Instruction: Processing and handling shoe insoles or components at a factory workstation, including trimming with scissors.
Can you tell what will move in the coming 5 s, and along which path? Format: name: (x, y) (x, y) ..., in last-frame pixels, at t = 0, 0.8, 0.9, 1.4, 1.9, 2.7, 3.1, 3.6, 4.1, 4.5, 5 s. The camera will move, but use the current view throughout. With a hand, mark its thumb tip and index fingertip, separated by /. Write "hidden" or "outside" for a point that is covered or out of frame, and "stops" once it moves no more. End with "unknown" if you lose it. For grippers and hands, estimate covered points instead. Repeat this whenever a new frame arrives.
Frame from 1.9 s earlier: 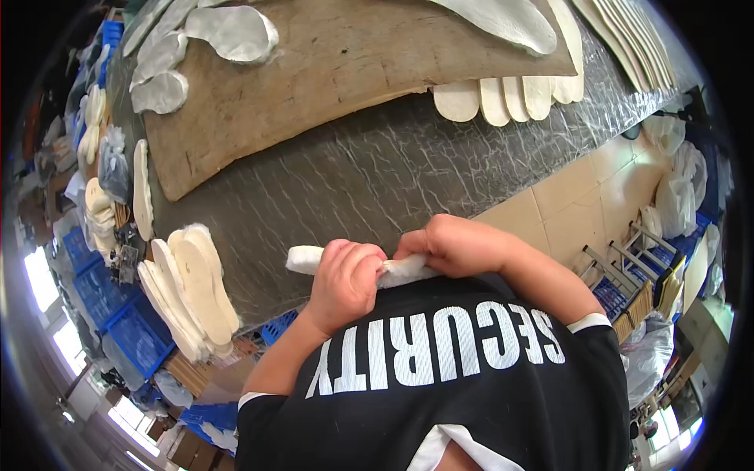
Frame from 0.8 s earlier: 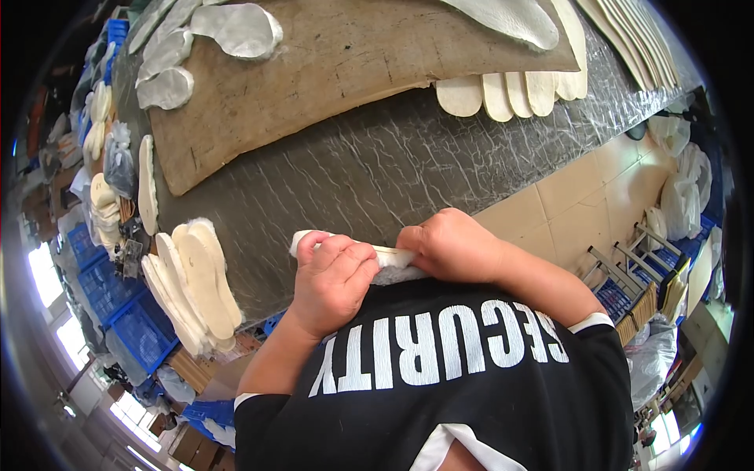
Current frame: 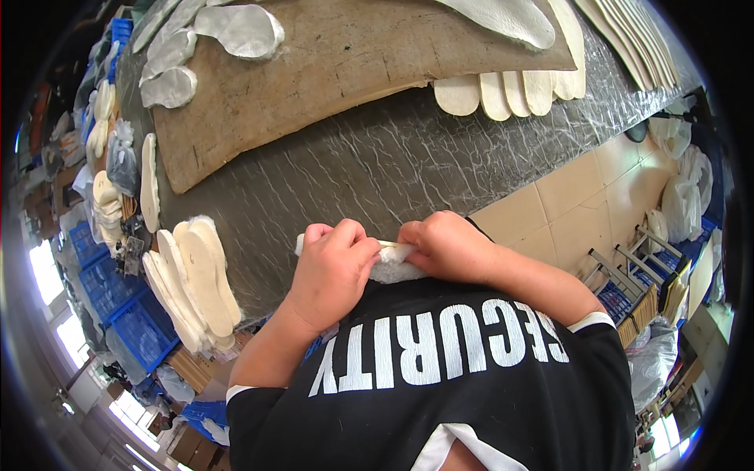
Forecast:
left hand: (373, 259)/(372, 254) (378, 255)/(380, 252) (380, 255)/(381, 251) (384, 251)/(385, 242) (377, 264)/(376, 255) (383, 256)/(382, 247) (382, 255)/(385, 251) (384, 258)/(384, 253) (362, 261)/(359, 249) (372, 268)/(377, 260) (375, 260)/(380, 255)

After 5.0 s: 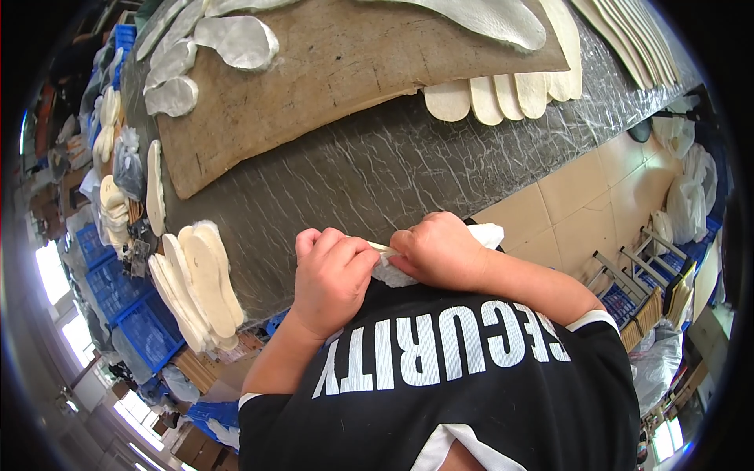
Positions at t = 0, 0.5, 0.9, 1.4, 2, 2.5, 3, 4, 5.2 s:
fleece-lined cream insole: (388, 263) (390, 267) (383, 268) (386, 267) (398, 210) (388, 210) (351, 240) (385, 239) (396, 233)
left hand: (368, 264)/(372, 260) (373, 262)/(374, 256) (368, 281)/(352, 243) (359, 272)/(362, 261) (425, 288)/(333, 190) (368, 269)/(335, 211) (289, 294)/(270, 270) (348, 250)/(346, 245) (394, 233)/(381, 227)
right hand: (397, 264)/(409, 256) (400, 270)/(415, 257) (402, 276)/(414, 265) (406, 273)/(414, 259) (421, 215)/(412, 205) (411, 224)/(410, 194) (415, 225)/(415, 211) (419, 241)/(416, 215) (417, 230)/(422, 214)

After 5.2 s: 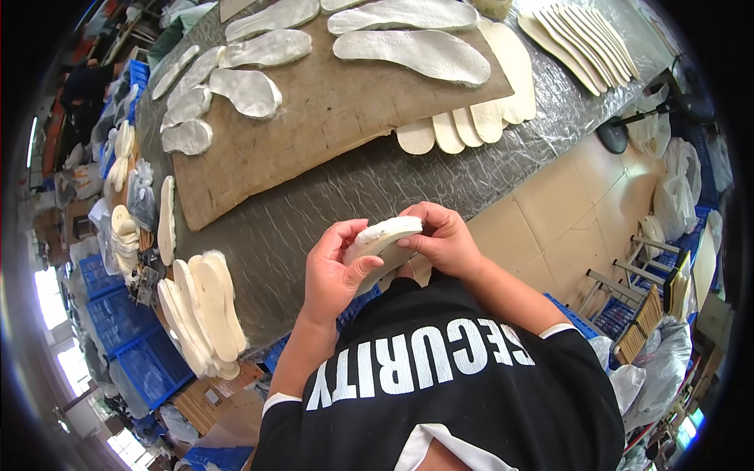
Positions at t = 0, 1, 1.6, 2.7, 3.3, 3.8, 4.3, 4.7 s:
fleece-lined cream insole: (379, 247) (413, 262) (418, 260) (419, 260) (406, 251) (411, 259) (415, 271) (412, 270)
left hand: (378, 247)/(367, 243) (383, 250)/(389, 250) (407, 251)/(410, 252) (408, 250)/(414, 256) (401, 264)/(392, 253) (392, 268)/(400, 257) (390, 269)/(398, 265) (394, 269)/(397, 267)
right hand: (397, 244)/(400, 230) (418, 230)/(406, 224) (418, 232)/(399, 212) (413, 251)/(395, 225) (433, 263)/(379, 222) (431, 269)/(377, 236) (425, 273)/(377, 246) (429, 280)/(393, 267)

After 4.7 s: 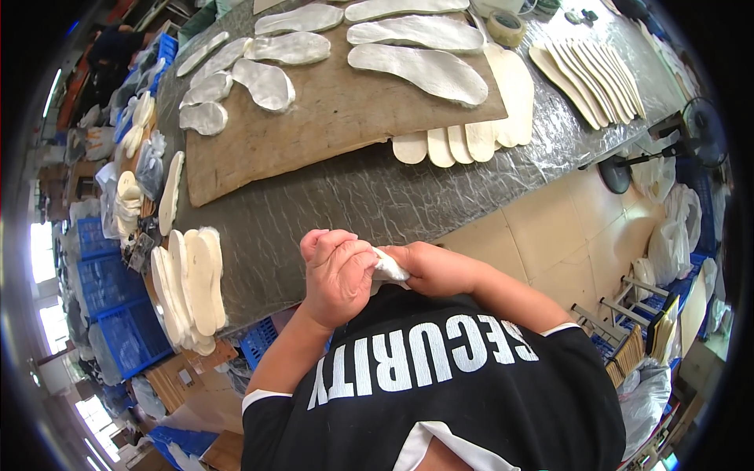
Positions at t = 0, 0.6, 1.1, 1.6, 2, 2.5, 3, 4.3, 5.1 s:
fleece-lined cream insole: (386, 268) (385, 283) (389, 283) (392, 280) (399, 271) (395, 263) (374, 272) (354, 279) (380, 261)
left hand: (369, 264)/(371, 262) (382, 294)/(367, 269) (385, 285)/(378, 273) (394, 285)/(387, 277) (390, 278)/(386, 268) (381, 281)/(388, 271) (353, 269)/(350, 269) (345, 277)/(341, 271) (360, 268)/(363, 269)
right hand: (403, 281)/(370, 264) (395, 296)/(381, 275) (403, 292)/(397, 272) (411, 289)/(404, 273) (414, 270)/(414, 260) (408, 273)/(406, 259) (384, 268)/(378, 259) (365, 282)/(362, 269) (389, 290)/(377, 244)

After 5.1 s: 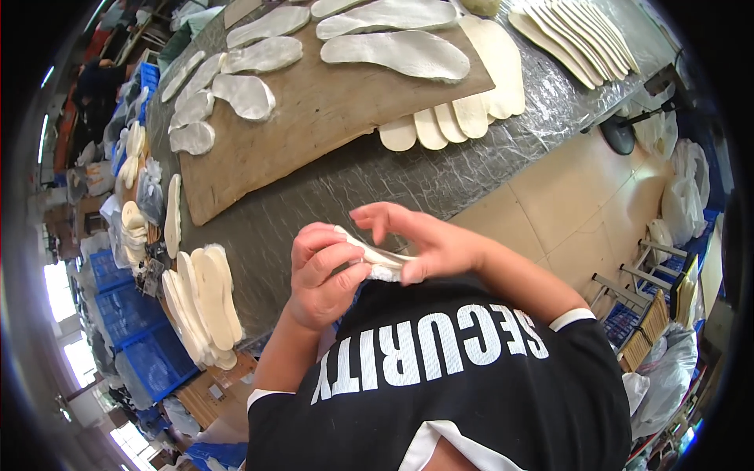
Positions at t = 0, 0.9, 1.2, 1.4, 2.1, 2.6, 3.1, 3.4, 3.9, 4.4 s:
fleece-lined cream insole: (379, 257) (426, 230) (426, 232) (428, 220) (436, 232) (453, 248) (454, 252) (461, 248) (436, 242) (414, 245)
left hand: (360, 266)/(362, 268) (410, 215)/(421, 212) (402, 211)/(416, 209) (395, 211)/(406, 210) (397, 216)/(408, 218) (418, 245)/(430, 234) (436, 256)/(444, 248) (451, 267)/(457, 260) (424, 229)/(418, 225) (373, 252)/(376, 252)
right hand: (392, 286)/(374, 239) (416, 218)/(401, 168) (418, 219)/(398, 163) (419, 243)/(406, 148) (428, 249)/(399, 179) (449, 261)/(400, 216) (455, 271)/(434, 242) (458, 250)/(448, 243) (432, 230)/(431, 227) (382, 207)/(356, 212)

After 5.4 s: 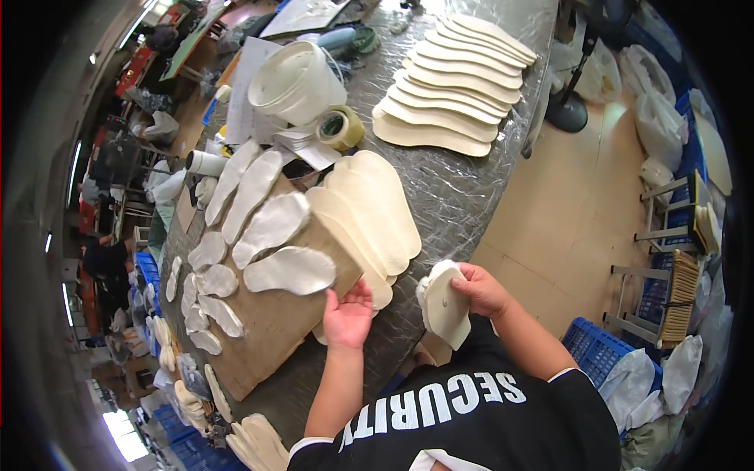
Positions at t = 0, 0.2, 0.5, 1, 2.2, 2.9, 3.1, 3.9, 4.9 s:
fleece-lined cream insole: (445, 305) (460, 290) (464, 286) (470, 284) (303, 301) (293, 319) (293, 317) (469, 318) (525, 345)
large brown board: (262, 288) (247, 277) (232, 267) (211, 271) (227, 302) (221, 290) (223, 291) (249, 304) (249, 304)
red and yellow scissors: hidden hidden (267, 194) (267, 194) hidden hidden hidden (347, 314) (537, 352)
left hand: (322, 290)/(342, 279) (295, 304)/(311, 292) (250, 327)/(263, 314) (231, 335)/(240, 326) (349, 323)/(343, 305) (364, 239)/(361, 225) (353, 237)/(352, 226) (432, 316)/(424, 292) (527, 328)/(519, 317)
right hand: (450, 282)/(436, 275) (466, 262)/(452, 258) (470, 259)/(455, 256) (478, 259)/(460, 258) (289, 270)/(279, 272) (284, 292)/(272, 284) (287, 289)/(275, 284) (492, 298)/(476, 276) (530, 342)/(531, 331)

